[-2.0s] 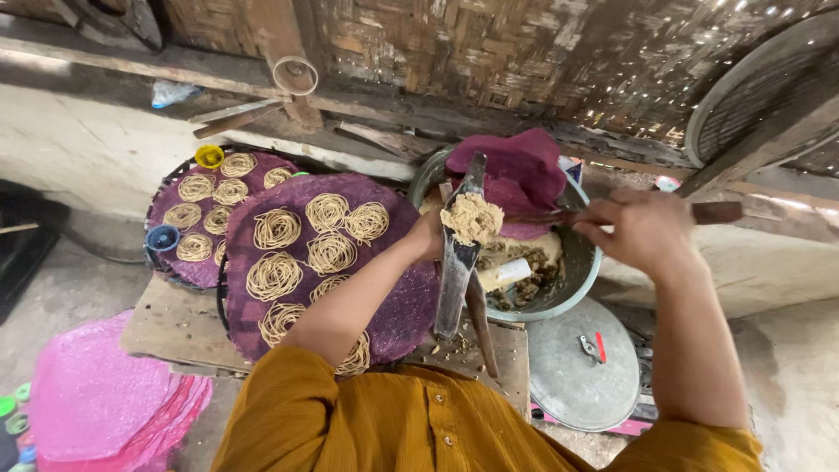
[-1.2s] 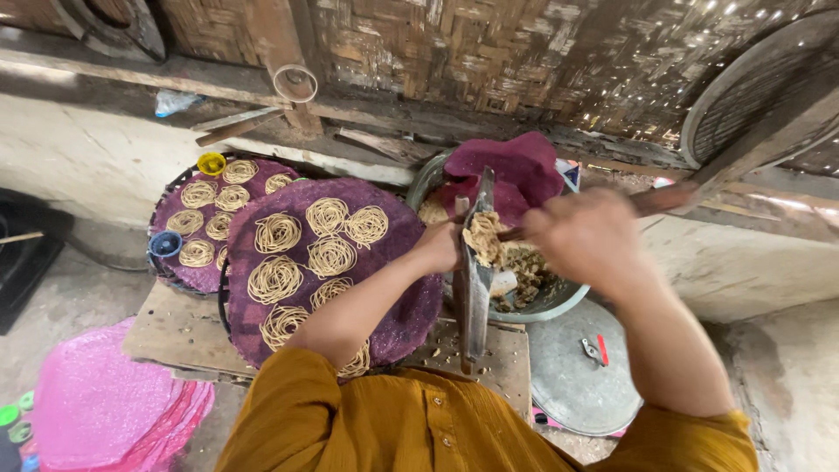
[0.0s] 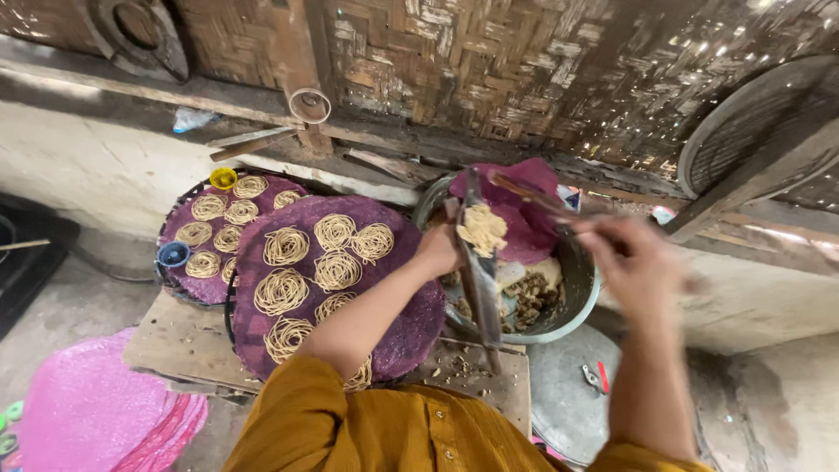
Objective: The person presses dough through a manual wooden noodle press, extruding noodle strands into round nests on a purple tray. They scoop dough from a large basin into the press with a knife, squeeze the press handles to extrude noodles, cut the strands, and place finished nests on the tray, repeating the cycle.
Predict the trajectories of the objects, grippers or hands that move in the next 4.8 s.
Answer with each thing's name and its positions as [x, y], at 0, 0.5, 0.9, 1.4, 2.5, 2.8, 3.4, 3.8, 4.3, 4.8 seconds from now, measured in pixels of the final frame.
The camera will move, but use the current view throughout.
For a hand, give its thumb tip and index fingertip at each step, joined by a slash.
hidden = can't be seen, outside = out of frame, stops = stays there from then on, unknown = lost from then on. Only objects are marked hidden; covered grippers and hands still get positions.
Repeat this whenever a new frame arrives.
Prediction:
dark noodle press barrel with handles: [480, 252] [489, 255] [487, 250] [452, 237] [410, 283] [416, 269] [509, 262] [521, 269] [494, 259] [438, 267]
wooden press plunger with handles: [477, 291] [488, 294] [488, 295] [474, 294] [436, 270] [438, 256] [534, 263] [545, 269] [532, 251] [482, 233]
wooden-handled knife: [583, 226] [552, 268] [554, 266] [564, 296] [520, 307] stops
left hand: [479, 244]/[473, 238] [488, 241]/[481, 228] [488, 247]/[480, 245] [474, 233]/[473, 231] [416, 299]/[411, 271] [426, 293]/[413, 267] [530, 184]/[451, 136] [526, 175]/[466, 144] [418, 134]/[453, 139] [381, 155]/[418, 106]
right hand: [573, 238]/[583, 227] [541, 265]/[555, 264] [546, 269]/[552, 268] [551, 293]/[560, 290] [439, 330]/[451, 265] [443, 332]/[455, 249] [549, 341]/[538, 317] [556, 340]/[539, 322] [546, 328]/[519, 303] [540, 284]/[485, 299]

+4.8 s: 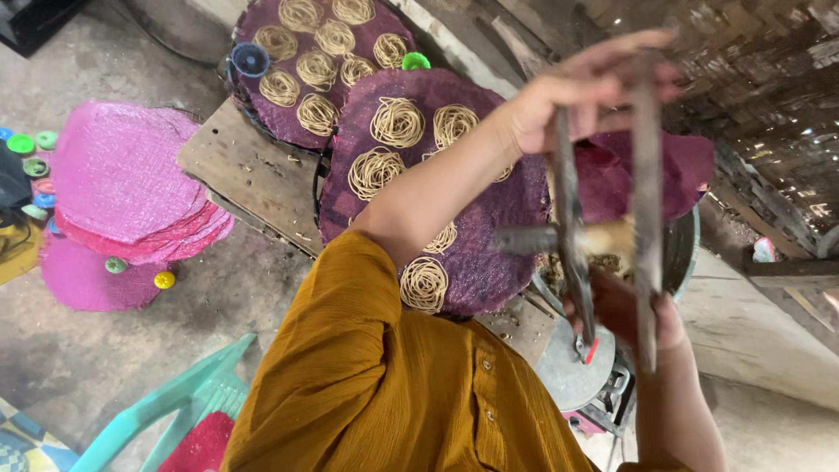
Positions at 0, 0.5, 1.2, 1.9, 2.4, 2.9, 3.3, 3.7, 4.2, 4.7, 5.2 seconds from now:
dark noodle press barrel with handles: [566, 236] [537, 215] [516, 195] [533, 201] [554, 201] [649, 258] [619, 283] [624, 283] [651, 291] [577, 238] [516, 202]
wooden press plunger with handles: [645, 229] [581, 210] [563, 210] [572, 224] [605, 225] [687, 275] [650, 295] [652, 295] [682, 308] [635, 247] [553, 198]
round noodle nest: hidden [489, 215] [489, 215] [489, 215] [489, 215] [489, 215] [489, 215] [494, 211] [591, 240] hidden hidden
left hand: [611, 89]/[684, 31] [500, 11]/[540, 56] outside/[516, 44] [525, 12]/[578, 61] outside/[637, 13] [529, 87]/[559, 115] [473, 242]/[502, 188] [487, 214]/[485, 200] [603, 233]/[603, 215] outside/[695, 15] [507, 11]/[557, 4]
right hand: [665, 305]/[574, 274] [606, 276]/[571, 267] [579, 287]/[566, 265] [578, 289]/[568, 265] [601, 304]/[588, 267] [654, 328]/[620, 295] [618, 327]/[606, 315] [621, 331]/[598, 323] [640, 343]/[616, 330] [643, 313]/[571, 276] [574, 245]/[545, 258]

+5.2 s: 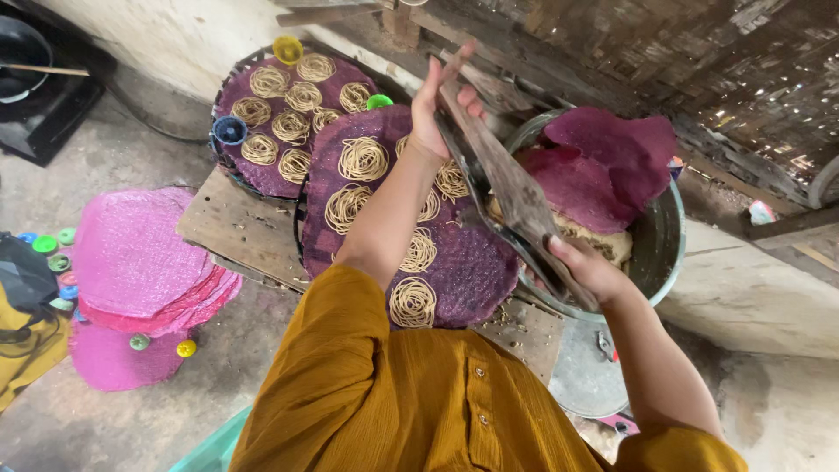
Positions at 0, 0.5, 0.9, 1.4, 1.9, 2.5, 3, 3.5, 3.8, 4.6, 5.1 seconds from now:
dark noodle press barrel with handles: [488, 210] [496, 218] [482, 206] [495, 214] [500, 216] [509, 232] [482, 260] [497, 268] [483, 274] [497, 257] [544, 236]
wooden press plunger with handles: [522, 199] [530, 214] [518, 205] [529, 219] [533, 219] [548, 233] [508, 258] [529, 265] [516, 274] [530, 265] [574, 247]
left hand: [433, 45]/[483, 29] [450, 62]/[478, 31] [425, 40]/[463, 23] [445, 61]/[506, 57] [503, 179]/[501, 194] [436, 65]/[520, 65] [420, 106]/[475, 103] [423, 104]/[481, 95] [400, 107]/[460, 103] [502, 224]/[502, 256] [473, 251]/[477, 221]
right hand: [555, 240]/[533, 259] [566, 267]/[558, 279] [554, 263]/[547, 267] [557, 275]/[549, 266] [559, 271]/[545, 264] [585, 291]/[547, 296] [552, 301]/[540, 321] [569, 317]/[566, 304] [554, 325]/[547, 301] [562, 324]/[556, 312] [594, 308]/[580, 308]

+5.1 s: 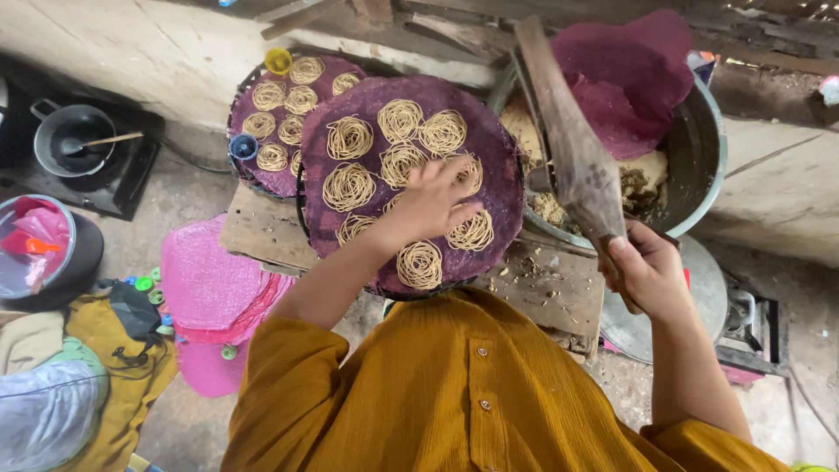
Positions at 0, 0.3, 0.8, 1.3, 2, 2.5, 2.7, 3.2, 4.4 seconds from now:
dark noodle press barrel with handles: [548, 173] [543, 131] [602, 164] [526, 152] [462, 145] [439, 155] [438, 161] [433, 165] [427, 174]
wooden press plunger with handles: [583, 177] [573, 118] [699, 156] [736, 217] [566, 188] [537, 208] [534, 216] [528, 218] [519, 223]
left hand: [478, 205]/[479, 176] [537, 138]/[543, 101] [566, 159]/[575, 152] [540, 166]/[542, 146] [491, 171]/[515, 142] [478, 181]/[476, 143] [480, 189]/[479, 149] [475, 192]/[476, 154] [455, 186]/[468, 157]
right hand: [616, 236]/[604, 241] [601, 187]/[583, 203] [636, 162]/[680, 115] [791, 179]/outside [591, 231]/[617, 203] [556, 261]/[580, 221] [547, 260]/[570, 209] [567, 246]/[582, 227] [573, 260]/[585, 248]

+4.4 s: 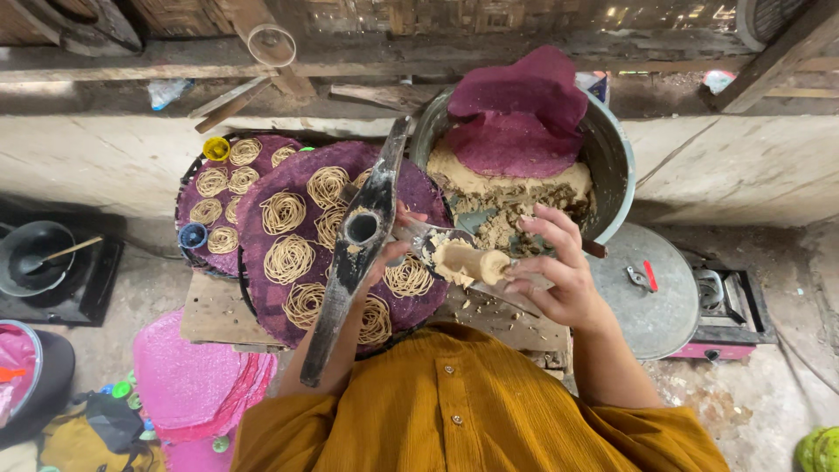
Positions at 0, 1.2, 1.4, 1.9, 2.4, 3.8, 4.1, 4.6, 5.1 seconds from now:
dark noodle press barrel with handles: [362, 231] [351, 241] [369, 250] [345, 248] [342, 247] [362, 226] [357, 231] [374, 233] [362, 237]
wooden press plunger with handles: [459, 258] [440, 266] [452, 264] [445, 249] [443, 249] [454, 247] [448, 252] [457, 252] [448, 255]
wooden-handled knife: [589, 246] [589, 246] [568, 224] [559, 208] [544, 227] [541, 222] [535, 229] [573, 200] [530, 216]
left hand: [390, 237]/[398, 207] [370, 229]/[396, 219] [374, 222]/[417, 223] [360, 249]/[411, 244] [370, 249]/[416, 239] [408, 240]/[402, 202] [413, 241]/[409, 203] [419, 248]/[416, 213] [411, 252]/[408, 216]
right hand: [508, 286]/[516, 273] [641, 301]/[666, 275] [564, 242]/[584, 233] [567, 233]/[550, 231] [531, 250]/[518, 250] [529, 245]/[524, 244] [515, 249]/[514, 248] [569, 220]/[578, 225] [524, 240]/[521, 241]

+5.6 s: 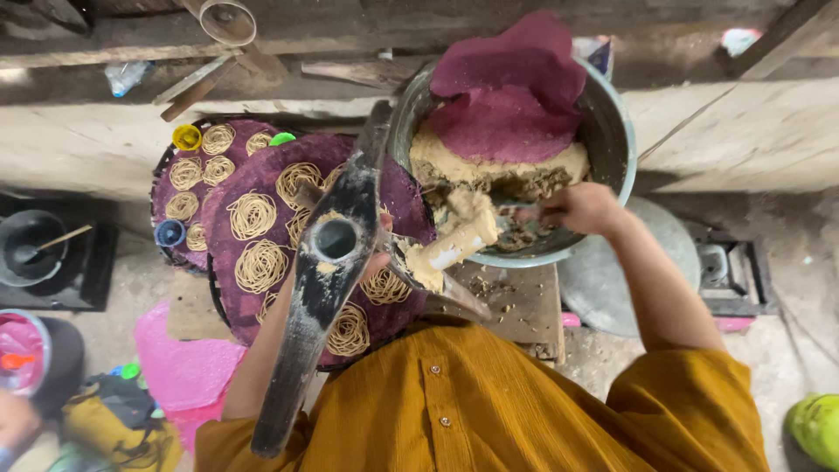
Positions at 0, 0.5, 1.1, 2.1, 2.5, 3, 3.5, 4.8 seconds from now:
dark noodle press barrel with handles: [334, 241] [481, 212] [473, 198] [466, 182] [491, 200] [476, 190] [471, 178] [461, 175]
wooden press plunger with handles: [426, 262] [494, 241] [487, 236] [488, 223] [488, 239] [489, 232] [486, 229] [480, 226]
wooden-handled knife: [540, 212] [645, 175] [593, 177] [675, 134] [611, 149] [645, 132] [637, 135] [557, 191]
left hand: [386, 255]/[385, 218] [480, 205]/[483, 180] [452, 189]/[459, 181] [458, 185]/[454, 170] [475, 192]/[474, 189] [466, 184]/[463, 178] [477, 175]/[471, 172] [457, 171]/[452, 159]
right hand: [541, 221]/[539, 214] [679, 194]/[647, 169] [565, 195]/[530, 181] [618, 157]/[626, 138] [544, 193]/[557, 168] [604, 156]/[617, 133] [580, 163]/[581, 146] [544, 201]/[557, 198]

